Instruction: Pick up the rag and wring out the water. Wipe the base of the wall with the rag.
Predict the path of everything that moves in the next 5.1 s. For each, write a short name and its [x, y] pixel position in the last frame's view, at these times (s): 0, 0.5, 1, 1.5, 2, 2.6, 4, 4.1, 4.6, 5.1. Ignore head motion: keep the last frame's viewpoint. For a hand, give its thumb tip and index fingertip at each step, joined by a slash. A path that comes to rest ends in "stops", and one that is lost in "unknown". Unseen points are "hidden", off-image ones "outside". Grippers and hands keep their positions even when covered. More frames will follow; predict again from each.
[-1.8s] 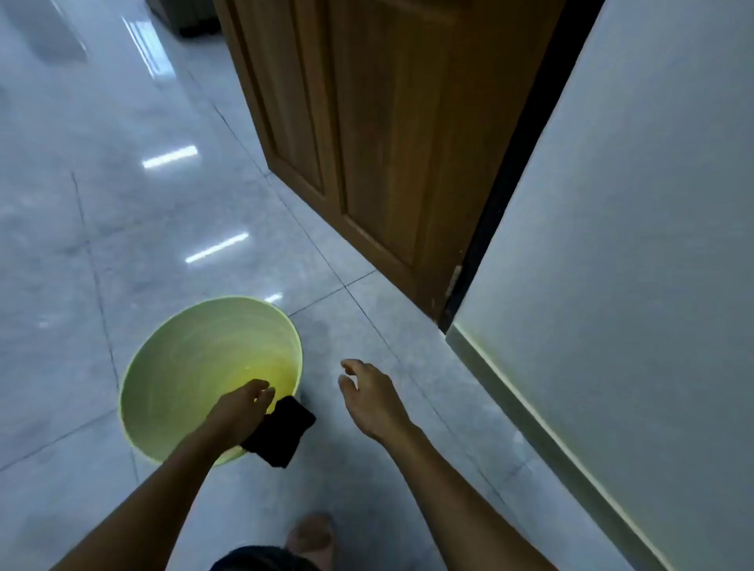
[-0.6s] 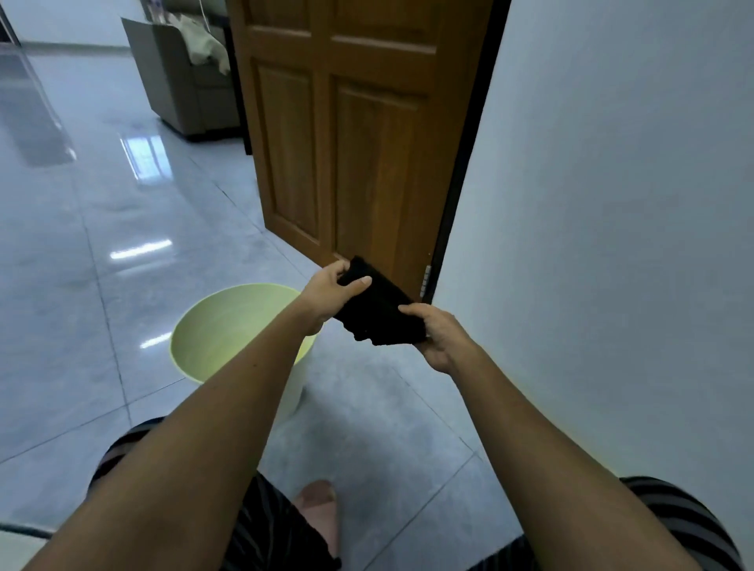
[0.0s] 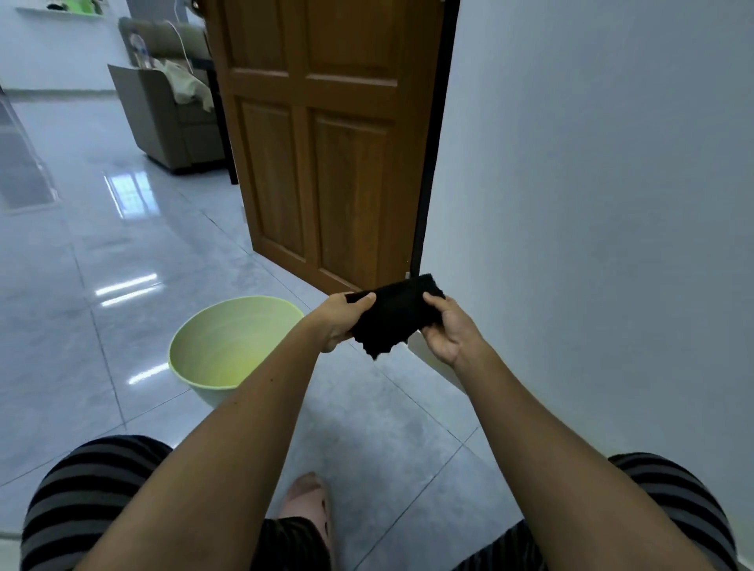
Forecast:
black rag: [395, 313] [427, 293] [435, 246] [429, 337] [430, 345] [453, 358] [451, 360] [435, 344] [473, 385] [467, 380]
left hand: [373, 292]/[372, 304] [409, 274]/[406, 283] [410, 252]/[409, 264] [395, 343]/[390, 357] [398, 394]/[391, 373] [399, 393]/[390, 372] [401, 399]/[391, 374] [401, 399]/[391, 374] [402, 400]/[397, 375] [431, 421]/[423, 396]
right hand: [419, 296]/[416, 293] [453, 274]/[426, 283] [445, 233]/[429, 244] [437, 319]/[419, 322] [423, 350]/[413, 344] [456, 374]/[453, 369] [442, 364]/[444, 364] [428, 348]/[429, 348] [467, 391]/[468, 390] [454, 384]/[453, 383]

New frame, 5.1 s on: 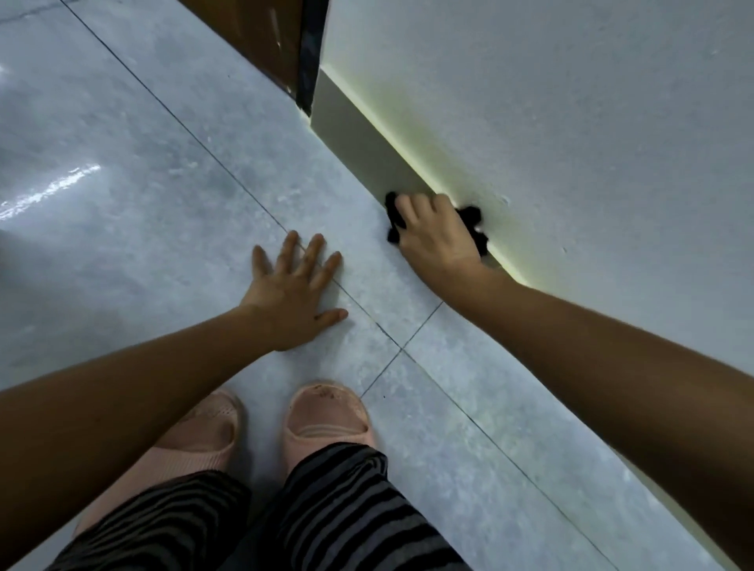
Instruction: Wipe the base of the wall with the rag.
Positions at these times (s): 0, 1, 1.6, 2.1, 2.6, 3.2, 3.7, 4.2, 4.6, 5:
black rag: [436, 224] [513, 280] [529, 303] [557, 351] [524, 318] [565, 344] [605, 398] [599, 400] [616, 400] [625, 439]
left hand: [349, 308]/[337, 247] [385, 344]/[404, 299] [412, 359]/[417, 301] [419, 369]/[425, 310] [418, 362]/[415, 301] [465, 417]/[483, 363] [474, 416]/[489, 361] [505, 441]/[529, 394] [505, 445]/[528, 397] [514, 450]/[532, 397]
right hand: [407, 233]/[405, 225] [499, 289]/[490, 271] [518, 322]/[507, 305] [551, 367]/[542, 358] [506, 336]/[499, 327] [553, 362]/[534, 346] [602, 412]/[581, 396] [598, 421]/[571, 401] [617, 416]/[583, 389] [618, 455]/[604, 443]

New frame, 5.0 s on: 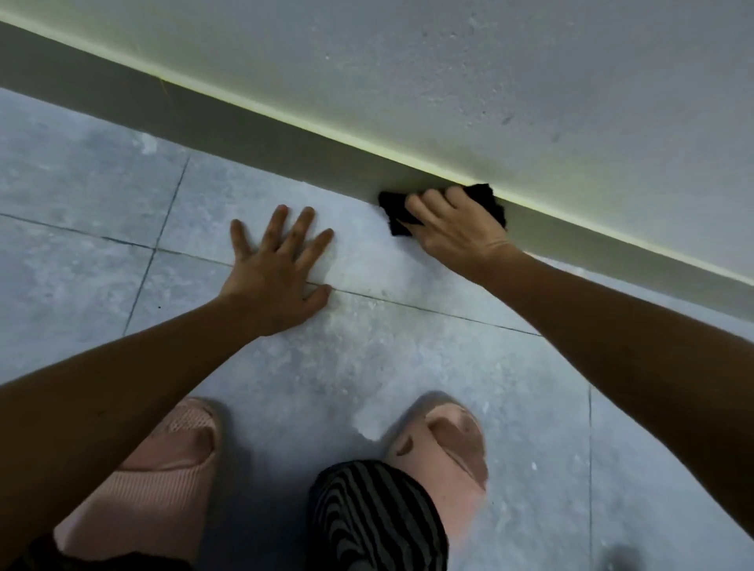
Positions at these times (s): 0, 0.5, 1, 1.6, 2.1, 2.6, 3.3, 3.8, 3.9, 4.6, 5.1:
black rag: [442, 208] [418, 193] [487, 198] [544, 218] [524, 224] [520, 258] [528, 244] [562, 260] [596, 260] [581, 267] [600, 262]
left hand: [332, 281]/[329, 220] [360, 282]/[355, 227] [407, 291]/[410, 238] [410, 292]/[412, 237] [419, 294]/[425, 242] [442, 301]/[452, 255] [458, 316]/[469, 269] stops
right hand: [435, 227]/[435, 226] [419, 204]/[407, 202] [485, 204]/[455, 198] [542, 224]/[521, 225] [517, 239]/[504, 238] [528, 255]/[532, 254] [549, 251]/[550, 240] [580, 261]/[582, 251] [607, 258]/[610, 253] [602, 267]/[600, 259] [613, 264]/[616, 255]

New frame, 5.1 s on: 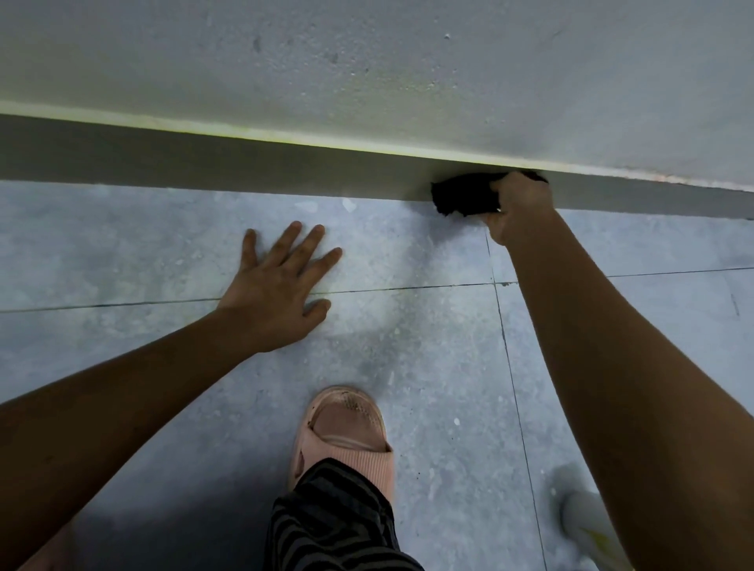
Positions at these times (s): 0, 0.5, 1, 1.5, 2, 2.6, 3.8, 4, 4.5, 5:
black rag: [478, 193] [414, 179] [405, 183] [466, 236] [451, 229] [428, 221] [448, 224] [439, 225] [454, 223] [400, 225]
left hand: [331, 296]/[338, 240] [332, 295]/[339, 239] [331, 294]/[338, 238] [333, 295]/[339, 240] [332, 294]/[338, 239] [332, 297]/[338, 241] [332, 296]/[339, 239] [333, 294]/[338, 238] [251, 293]/[234, 226] [220, 294]/[191, 223]
right hand: [490, 193]/[492, 182] [432, 182]/[437, 170] [420, 189]/[421, 177] [467, 241]/[482, 209] [439, 246]/[457, 200] [438, 244]/[416, 217] [431, 227]/[462, 199] [415, 226]/[457, 204] [430, 223]/[476, 203] [377, 230]/[420, 197]

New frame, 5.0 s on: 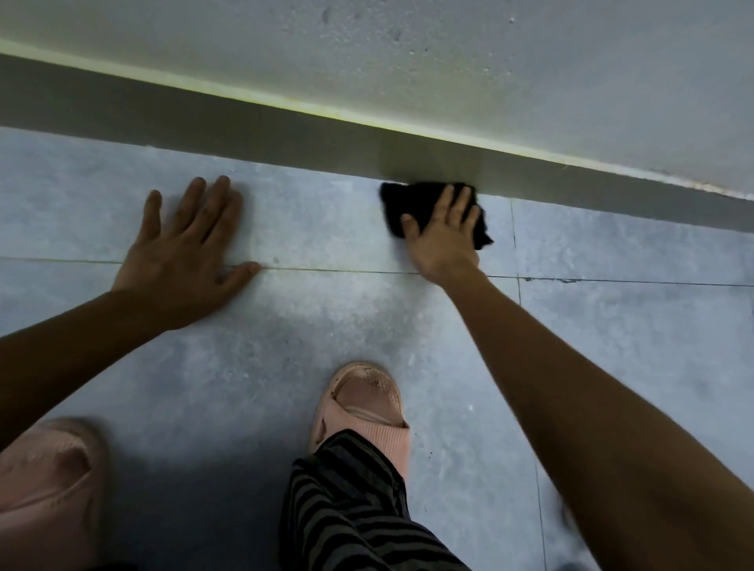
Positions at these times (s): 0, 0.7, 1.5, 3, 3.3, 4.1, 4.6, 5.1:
black rag: [430, 212] [398, 214] [344, 214] [306, 207] [157, 196] [9, 168] [110, 177] [75, 171]
left hand: [257, 262]/[233, 192] [233, 265]/[198, 197] [137, 274]/[85, 186] [64, 257]/outside [63, 258]/outside outside outside outside
right hand: [408, 215]/[453, 186] [375, 221]/[420, 186] [318, 224]/[366, 181] [264, 236]/[313, 177] [127, 246]/[136, 157] outside [81, 230]/[85, 137] [64, 236]/[52, 133]

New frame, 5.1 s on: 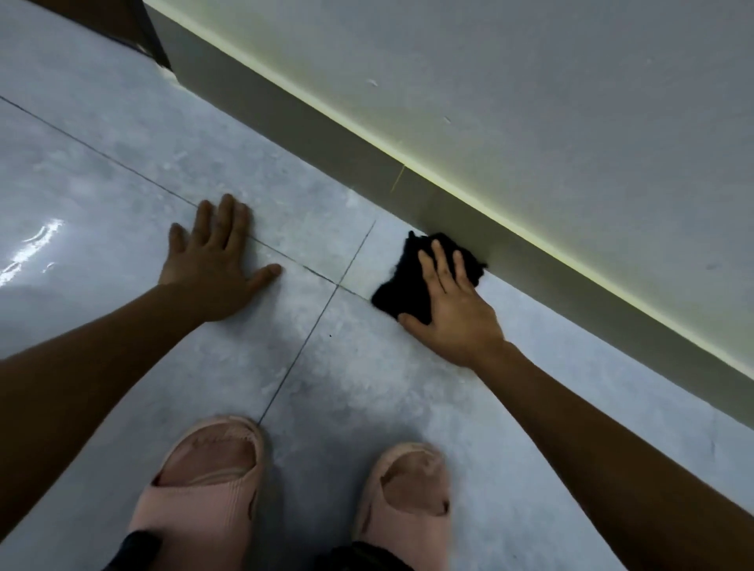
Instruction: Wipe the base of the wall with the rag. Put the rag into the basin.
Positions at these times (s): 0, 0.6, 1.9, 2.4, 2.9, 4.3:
black rag: [425, 276] [311, 223] [220, 171] [171, 139] [192, 217] [186, 159]
left hand: [280, 266]/[243, 203] [235, 243]/[208, 196] [123, 214]/[82, 173] [108, 215]/[78, 171] [90, 216]/[66, 174] [122, 148]/[117, 150]
right hand: [397, 311]/[422, 247] [293, 265]/[305, 193] [213, 212]/[207, 143] [161, 180]/[149, 112] [198, 264]/[160, 201] [217, 156]/[220, 150]

